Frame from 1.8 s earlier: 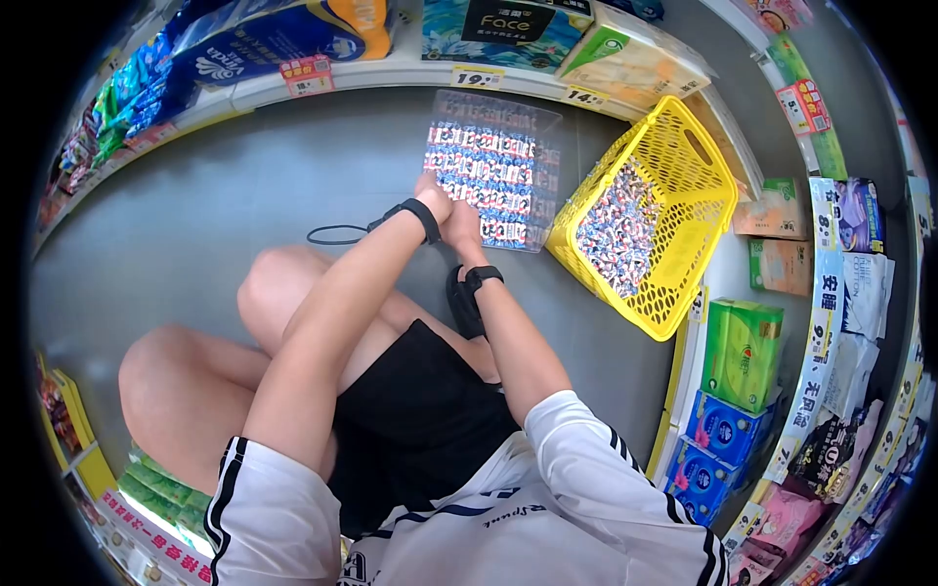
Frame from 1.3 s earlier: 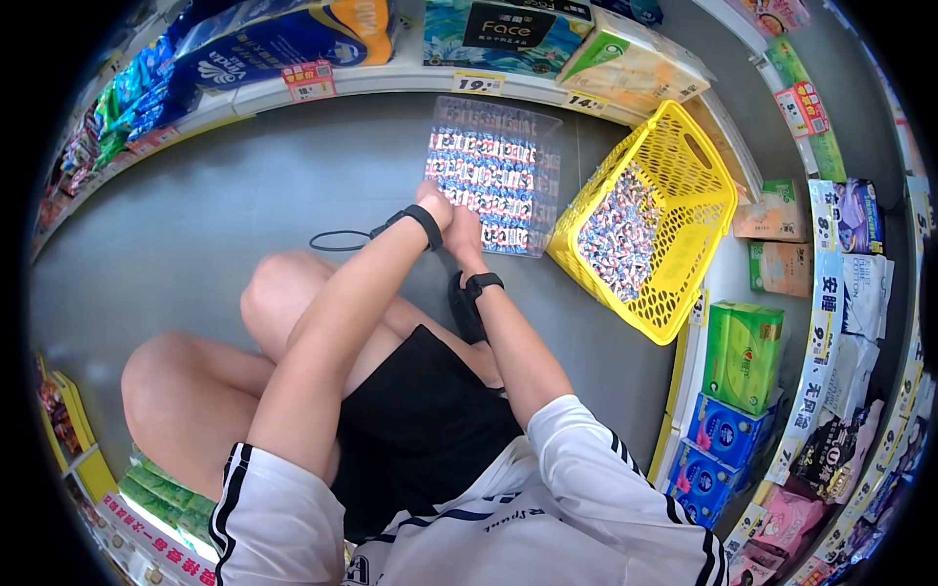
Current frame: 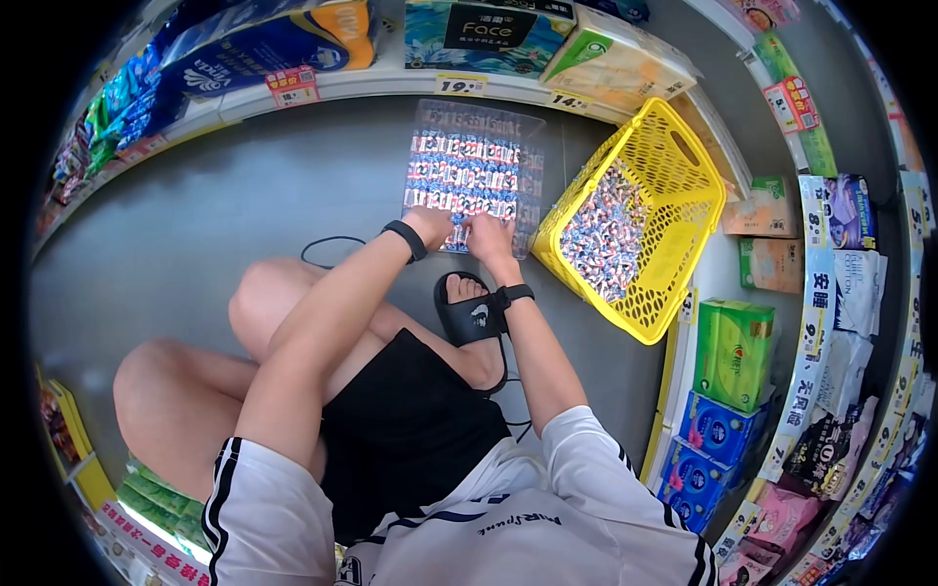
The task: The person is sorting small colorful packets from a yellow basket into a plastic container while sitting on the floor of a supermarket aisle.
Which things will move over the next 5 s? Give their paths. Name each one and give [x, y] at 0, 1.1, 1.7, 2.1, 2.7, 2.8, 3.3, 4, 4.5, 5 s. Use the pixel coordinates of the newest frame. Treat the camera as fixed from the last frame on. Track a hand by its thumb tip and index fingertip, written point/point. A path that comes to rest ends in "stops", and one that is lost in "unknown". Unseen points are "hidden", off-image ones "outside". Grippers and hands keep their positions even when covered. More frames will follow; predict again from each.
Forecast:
small blue, white and red wrapped candy: hidden hidden hidden hidden hidden hidden hidden hidden [604, 232] [515, 209]
left hand: [436, 236]/[438, 228] [549, 223]/[546, 218] [598, 239]/[598, 231] [634, 232]/[632, 229] [606, 240]/[603, 237] [604, 238]/[600, 232] [603, 240]/[597, 234] [610, 237]/[611, 238] [593, 245]/[590, 229] [511, 203]/[514, 187]
right hand: [474, 228]/[464, 224] [529, 246]/[531, 247] [602, 270]/[598, 264] [640, 235]/[638, 230] [607, 247]/[609, 240] [606, 244]/[608, 240] [605, 247]/[608, 243] [622, 251]/[619, 242] [597, 245]/[611, 230] [511, 220]/[520, 199]

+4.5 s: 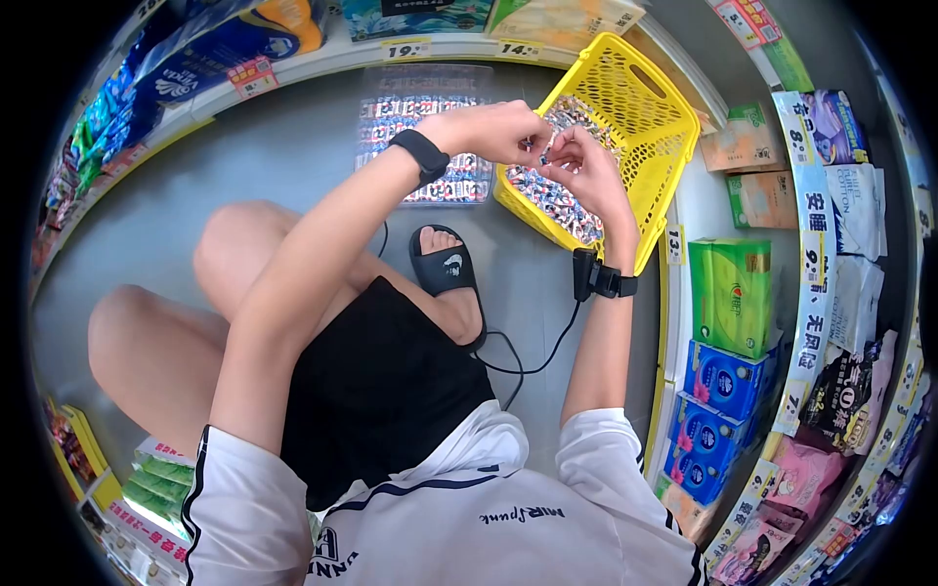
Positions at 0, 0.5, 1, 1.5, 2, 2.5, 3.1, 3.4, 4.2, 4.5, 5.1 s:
small blue, white and red wrapped candy: [547, 151] [449, 140] [409, 156] hidden hidden hidden hidden hidden hidden hidden hidden
left hand: [535, 164]/[530, 149] [445, 135]/[448, 121] [400, 157]/[403, 146] [389, 167]/[393, 168] [388, 171]/[389, 168] [384, 178]/[384, 176] [384, 181]/[385, 178] [383, 181]/[385, 182] [401, 139]/[415, 141] [455, 121]/[465, 121] [573, 149]/[579, 150]
right hand: [543, 166]/[556, 149] [444, 150]/[451, 128] [401, 166]/[414, 156] [383, 182]/[397, 178] [391, 174]/[396, 182] [383, 182]/[393, 183] [380, 190]/[393, 185] [386, 187]/[395, 185] [420, 180]/[425, 177] [460, 160]/[466, 158] [592, 164]/[591, 159]

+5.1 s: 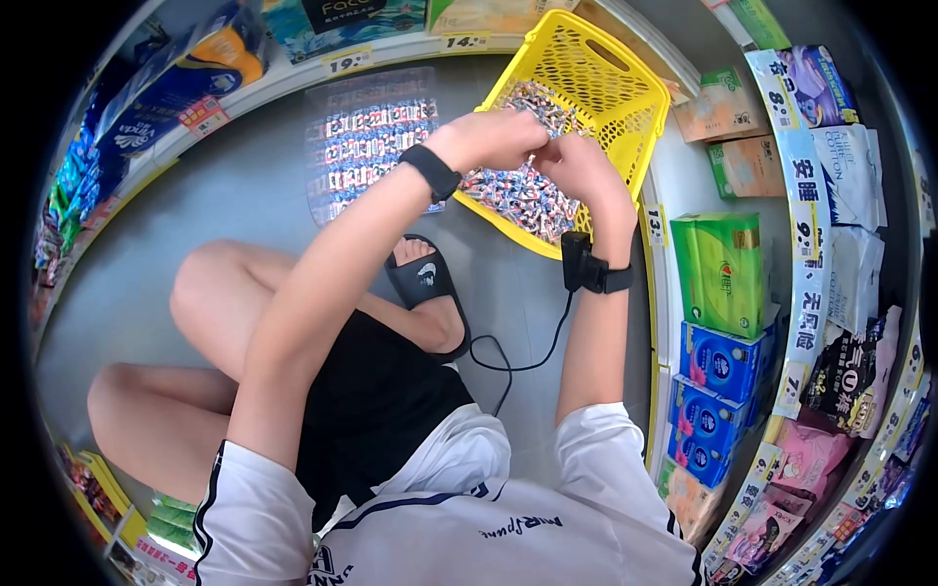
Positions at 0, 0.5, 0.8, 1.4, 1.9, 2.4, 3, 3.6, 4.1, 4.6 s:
small blue, white and red wrapped candy: hidden hidden hidden hidden hidden [538, 152] [456, 154] [371, 166] [360, 157] [350, 176]
left hand: [520, 144]/[528, 144] [536, 172]/[536, 169] [540, 183]/[536, 180] [536, 186]/[533, 181] [526, 179]/[538, 180] [516, 158]/[522, 156] [444, 153]/[448, 136] [362, 164]/[363, 148] [352, 155]/[353, 144] [340, 177]/[343, 174]
right hand: [543, 158]/[543, 151] [538, 175]/[542, 166] [543, 187]/[550, 184] [549, 190]/[549, 182] [554, 182]/[546, 173] [535, 166]/[533, 157] [450, 165]/[464, 143] [366, 180]/[380, 158] [356, 169]/[365, 161] [343, 191]/[351, 183]

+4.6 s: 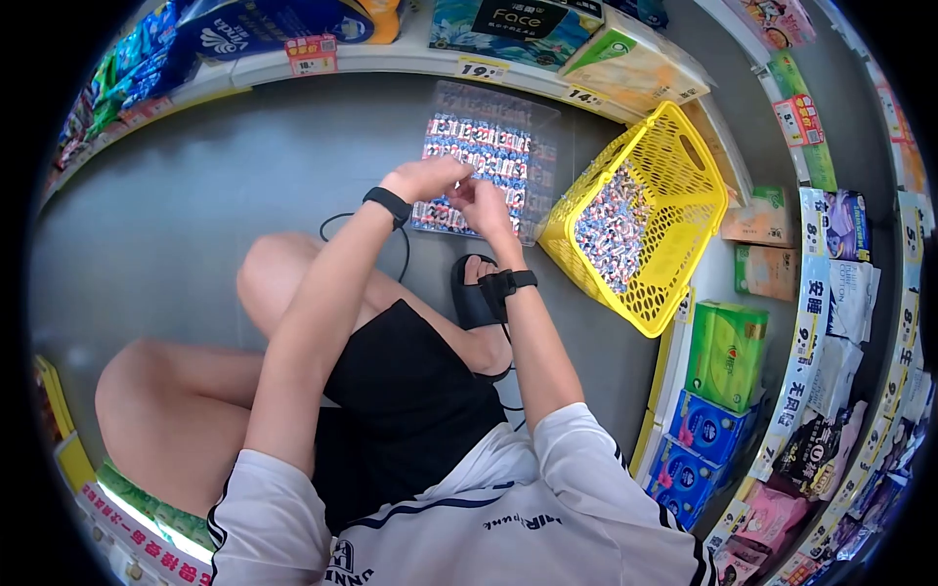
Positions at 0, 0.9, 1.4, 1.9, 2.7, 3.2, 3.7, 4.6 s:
left hand: [453, 182]/[456, 180] [435, 209]/[431, 203] [435, 208]/[432, 203] [440, 209]/[433, 207] [605, 228]/[613, 224] [626, 218]/[629, 218] [614, 235]/[614, 235] [612, 244]/[614, 251]
right hand: [450, 196]/[457, 191] [439, 211]/[451, 207] [446, 207]/[450, 206] [451, 206]/[451, 198] [618, 230]/[621, 212] [642, 244]/[652, 231] [626, 246]/[620, 241] [637, 252]/[630, 248]

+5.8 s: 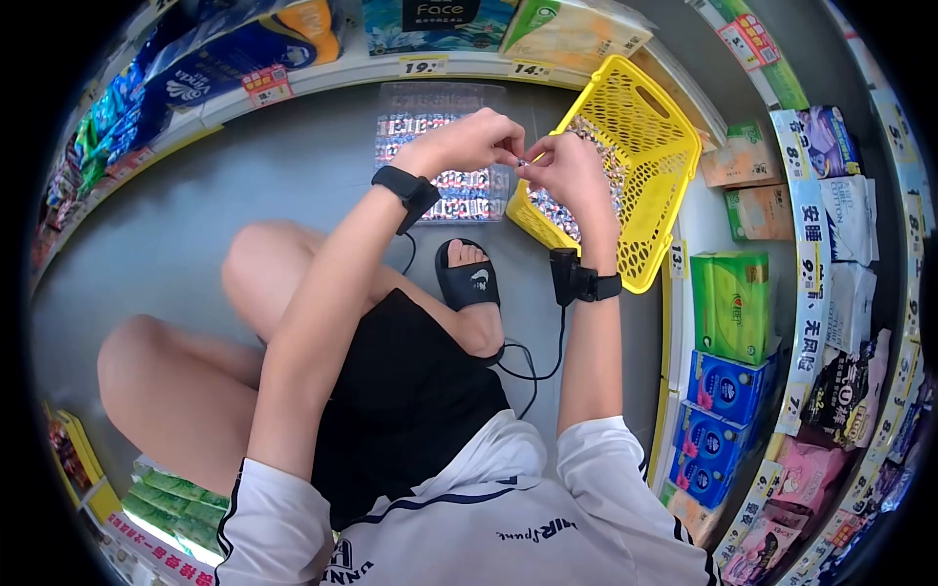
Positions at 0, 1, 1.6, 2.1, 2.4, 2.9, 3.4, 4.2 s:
small blue, white and red wrapped candy: [522, 163] [425, 186] hidden hidden hidden hidden hidden hidden
left hand: [514, 156]/[516, 149] [413, 175]/[418, 174] [406, 199]/[408, 197] [409, 205]/[410, 200] [408, 202]/[409, 196] [407, 194]/[408, 190] [418, 195]/[421, 188] [583, 166]/[589, 165]
right hand: [527, 168]/[535, 156] [418, 203]/[431, 198] [408, 202]/[421, 198] [413, 202]/[423, 201] [414, 204]/[421, 201] [414, 204]/[416, 202] [422, 204]/[425, 198] [586, 190]/[583, 187]

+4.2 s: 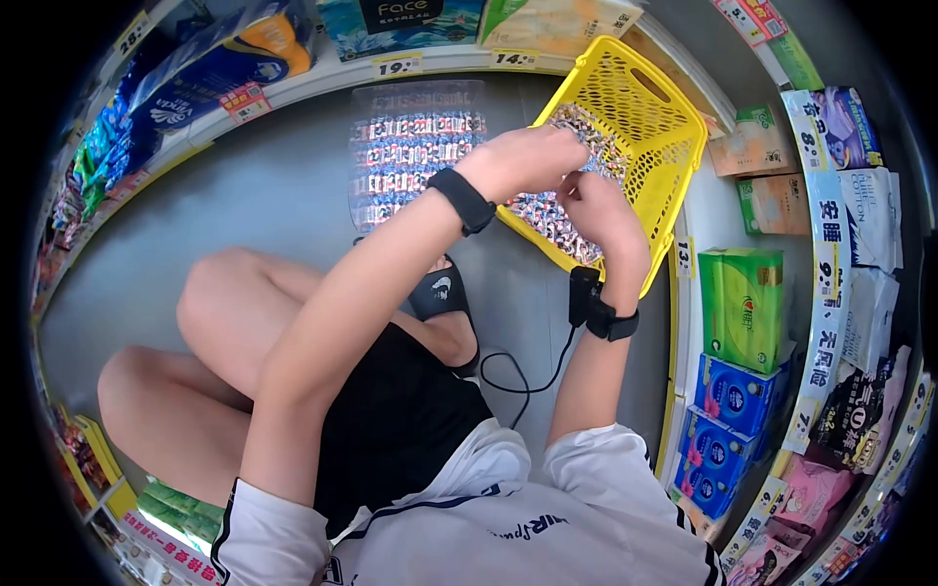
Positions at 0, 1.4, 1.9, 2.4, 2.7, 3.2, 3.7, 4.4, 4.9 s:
small blue, white and red wrapped candy: hidden hidden hidden hidden [546, 174] [444, 159] [405, 171] hidden hidden
left hand: [558, 165]/[565, 163] [553, 188]/[555, 179] [559, 185]/[563, 178] [565, 170]/[570, 168] [543, 182]/[556, 161] [434, 152]/[441, 139] [394, 172]/[397, 165] [387, 210]/[394, 204] [396, 216]/[396, 210]
right hand: [565, 191]/[563, 188] [565, 176]/[551, 161] [569, 187]/[560, 173] [577, 185]/[569, 175] [550, 187]/[553, 171] [442, 174]/[458, 154] [403, 180]/[416, 170] [405, 211]/[416, 198] [405, 205]/[409, 201]

